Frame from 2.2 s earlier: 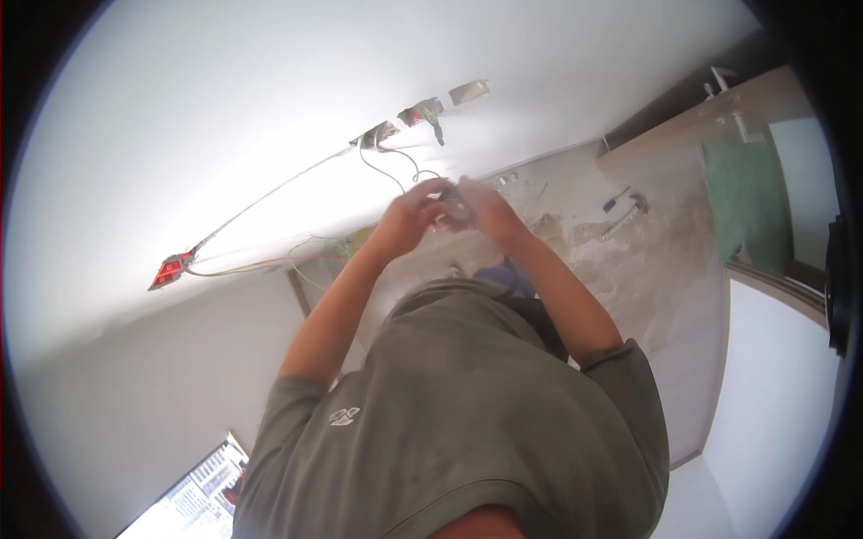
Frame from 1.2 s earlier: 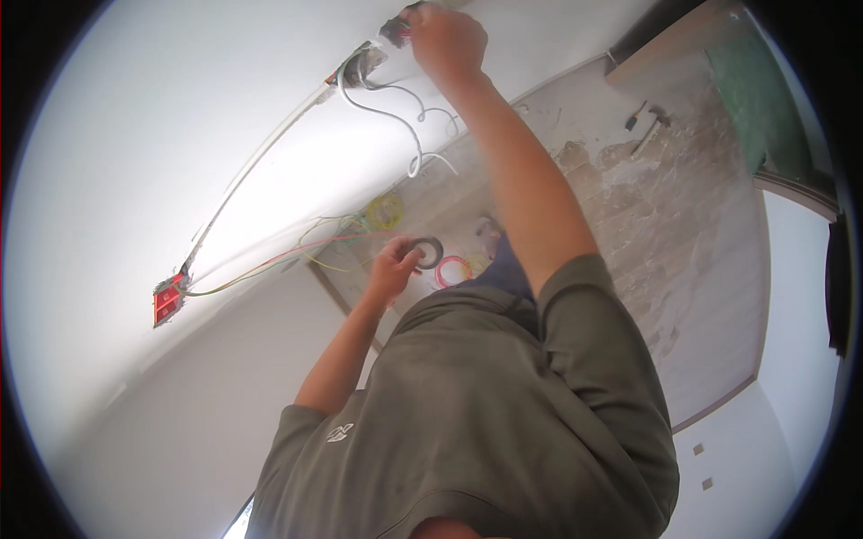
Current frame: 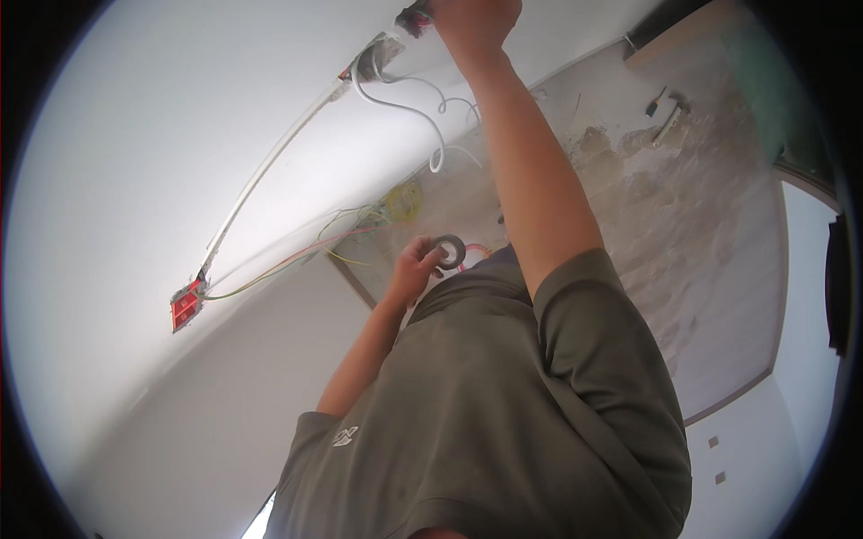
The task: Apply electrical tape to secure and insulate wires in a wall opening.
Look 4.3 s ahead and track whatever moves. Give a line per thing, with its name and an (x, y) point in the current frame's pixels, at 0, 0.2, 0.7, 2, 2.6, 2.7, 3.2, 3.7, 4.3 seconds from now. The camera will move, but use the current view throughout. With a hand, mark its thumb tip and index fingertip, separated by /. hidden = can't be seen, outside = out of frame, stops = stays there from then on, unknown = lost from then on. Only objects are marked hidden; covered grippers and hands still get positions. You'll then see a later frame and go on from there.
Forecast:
black electrical tape roll: (449, 252) (443, 251) (436, 269) (440, 232) (433, 249) (436, 253) (435, 255) (440, 247) (447, 230)
wire bundle with black taped ends: (429, 15) (430, 17) (451, 25) hidden hidden hidden (417, 5) outside (423, 2)
left hand: (439, 251)/(441, 246) (435, 250)/(437, 243) (427, 269)/(426, 260) (430, 232)/(433, 224) (425, 247)/(425, 239) (429, 249)/(429, 240) (424, 252)/(426, 245) (430, 242)/(433, 237) (436, 228)/(438, 223)
right hand: outside outside (465, 38)/(447, 21) (422, 13)/(438, 19) (403, 9)/(421, 17) (403, 10)/(421, 11) outside (417, 3)/outside outside

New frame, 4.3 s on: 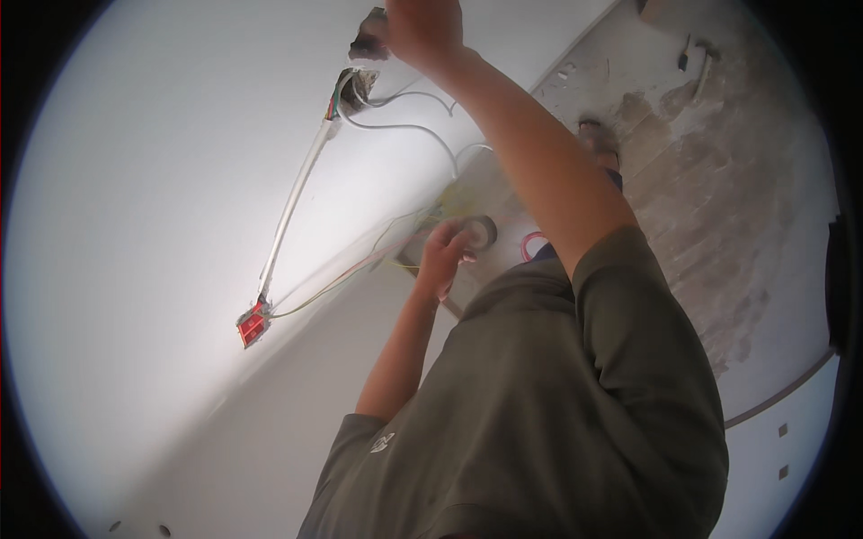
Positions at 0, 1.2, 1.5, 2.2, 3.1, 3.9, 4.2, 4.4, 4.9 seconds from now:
black electrical tape roll: (479, 233) (445, 285) (385, 299) (288, 299) (284, 315) (278, 319) (278, 329) (284, 310) (277, 320)
wire bundle with black taped ends: (374, 26) hidden hidden hidden hidden (393, 18) hidden hidden hidden
thin red, green and yellow wires: (328, 288) (328, 288) (328, 288) (342, 269) (337, 287) (333, 285) (330, 304) (332, 292) (336, 309)
left hand: (466, 234)/(470, 227) (444, 281)/(438, 274) (376, 294)/(373, 294) (284, 301)/(277, 298) (280, 317)/(274, 308) (274, 317)/(268, 309) (272, 323)/(266, 315) (278, 313)/(269, 308) (273, 320)/(271, 312)
right hand: (376, 18)/outside (384, 43)/(379, 37) (400, 33)/(397, 25) (410, 18)/(412, 9) (408, 31)/(408, 24) (403, 40)/(416, 33) (402, 36)/(405, 28) (439, 21)/(445, 12) outside

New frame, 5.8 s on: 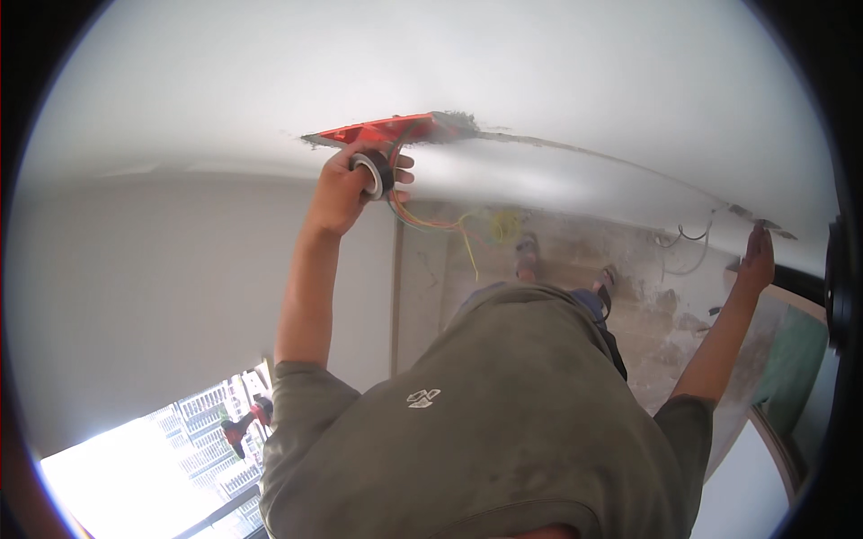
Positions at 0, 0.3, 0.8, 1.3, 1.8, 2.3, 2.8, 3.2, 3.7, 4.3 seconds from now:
black electrical tape roll: (372, 174) (378, 175) (366, 164) (353, 159) (337, 159) (299, 157) (290, 149) (314, 162) (400, 181) (343, 153)
thin red, green and yellow wires: (415, 220) (425, 204) (432, 199) (423, 186) (420, 182) (398, 174) (387, 175) (401, 180) (444, 186) (421, 181)
left hand: (375, 178)/(394, 150) (381, 172)/(393, 150) (384, 145)/(410, 146) (352, 155)/(370, 136) (335, 152)/(349, 133) (296, 148)/(312, 135) (294, 143)/(306, 135) (315, 153)/(321, 145) (397, 184)/(396, 156) (347, 147)/(347, 127)
right hand: (762, 237)/(761, 229) (759, 236)/(760, 229) (762, 239)/(760, 227) (749, 224)/(749, 222) (758, 223)/(757, 216) (753, 220)/(759, 217) (751, 209)/(754, 212) (748, 211)/(751, 208) (753, 216)/(757, 210) (750, 210)/(755, 211)

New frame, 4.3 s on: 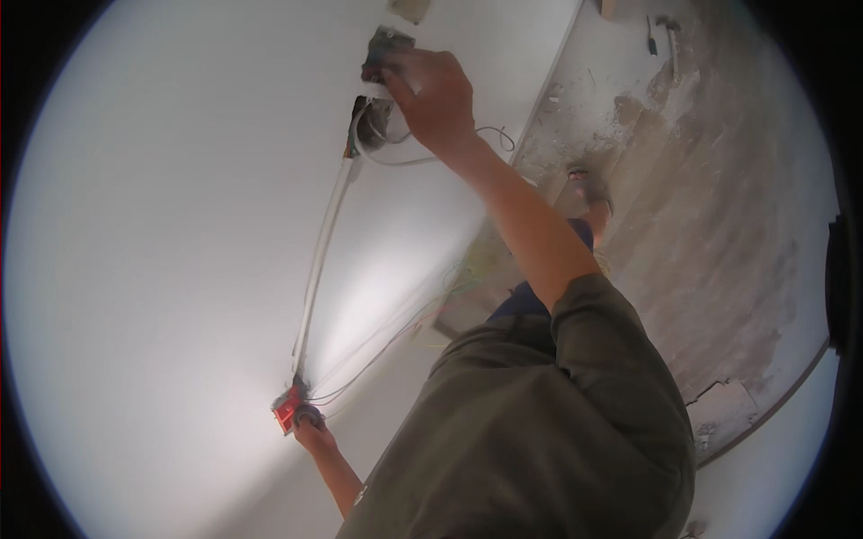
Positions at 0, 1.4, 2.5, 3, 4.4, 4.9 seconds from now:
black electrical tape roll: (309, 416) (332, 401) (314, 432) stops
left hand: (306, 414)/(297, 406) (327, 403)/(323, 396) (308, 432)/(304, 419) (310, 430)/(307, 418) stops
right hand: (388, 77)/(391, 63) (415, 65)/(410, 50) (378, 78)/(385, 70) (379, 91)/(371, 82) (384, 82)/(384, 72) (393, 82)/(389, 69)

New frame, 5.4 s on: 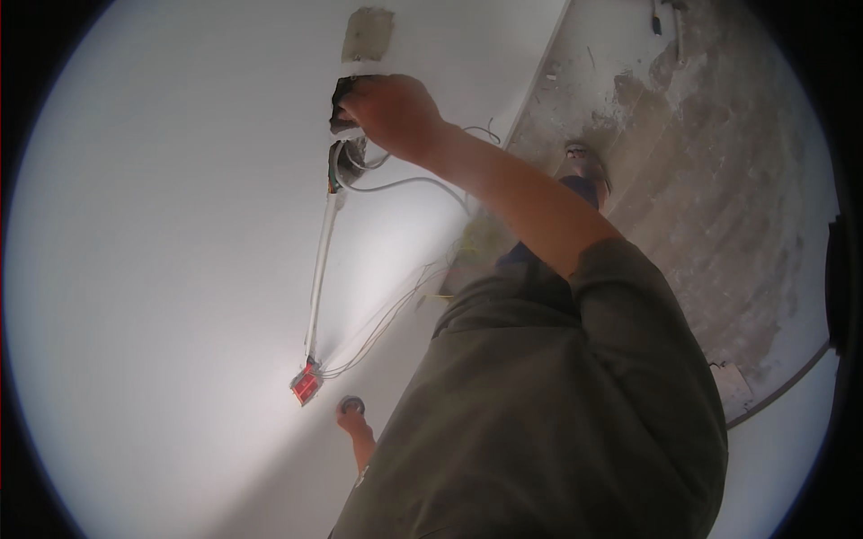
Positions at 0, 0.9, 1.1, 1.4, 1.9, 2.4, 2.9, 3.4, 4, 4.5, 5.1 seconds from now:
black electrical tape roll: (352, 406) (388, 398) (405, 393) (398, 374) (397, 371) (409, 392) (417, 388) (397, 365) (403, 357) (443, 359) (467, 362)
left hand: (351, 404)/(345, 397) (387, 395)/(384, 385) (402, 393)/(401, 381) (397, 374)/(397, 359) (392, 371)/(394, 355) (405, 391)/(408, 376) (414, 389)/(419, 377) (393, 365)/(399, 350) (398, 358)/(404, 343) (445, 358)/(443, 345) (450, 360)/(457, 354)
right hand: (348, 118)/(353, 114) (361, 110)/(356, 40) (353, 115)/(349, 44) (354, 117)/(346, 60) (350, 113)/(342, 61) (335, 121)/(335, 68) (349, 97)/(346, 77) (335, 138)/(332, 137) (329, 132)/(339, 129) (469, 120)/(470, 115) (427, 179)/(432, 149)

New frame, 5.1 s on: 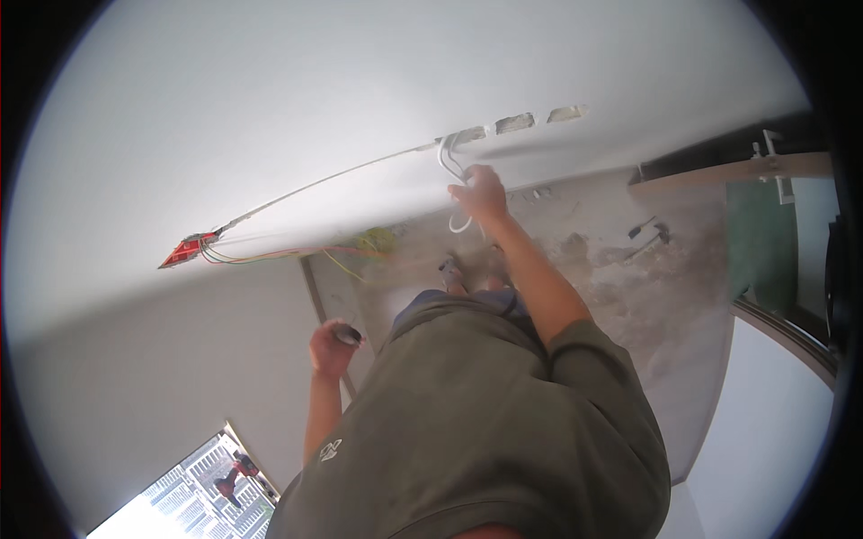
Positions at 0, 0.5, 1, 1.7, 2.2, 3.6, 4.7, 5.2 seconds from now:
black electrical tape roll: (347, 334) (456, 202) (448, 166) (449, 174) (423, 205) (410, 224) (411, 225) (421, 227)
pair of white cables: (456, 172) (465, 183) (482, 210) (497, 186) (467, 210) (429, 232) (437, 237) (445, 218)
left hand: (333, 323)/(343, 322) (457, 157)/(473, 161) (437, 126)/(458, 141) (443, 134)/(453, 144) (448, 167)/(455, 167) (438, 190)/(449, 181) (436, 193)/(447, 187) (447, 198)/(453, 187)
right hand: (448, 186)/(468, 173) (497, 186)/(488, 197) (480, 176)/(464, 179) (480, 172)/(473, 188) (485, 170)/(474, 150) (476, 159)/(471, 132) (471, 152)/(476, 131) (472, 170)/(475, 149)

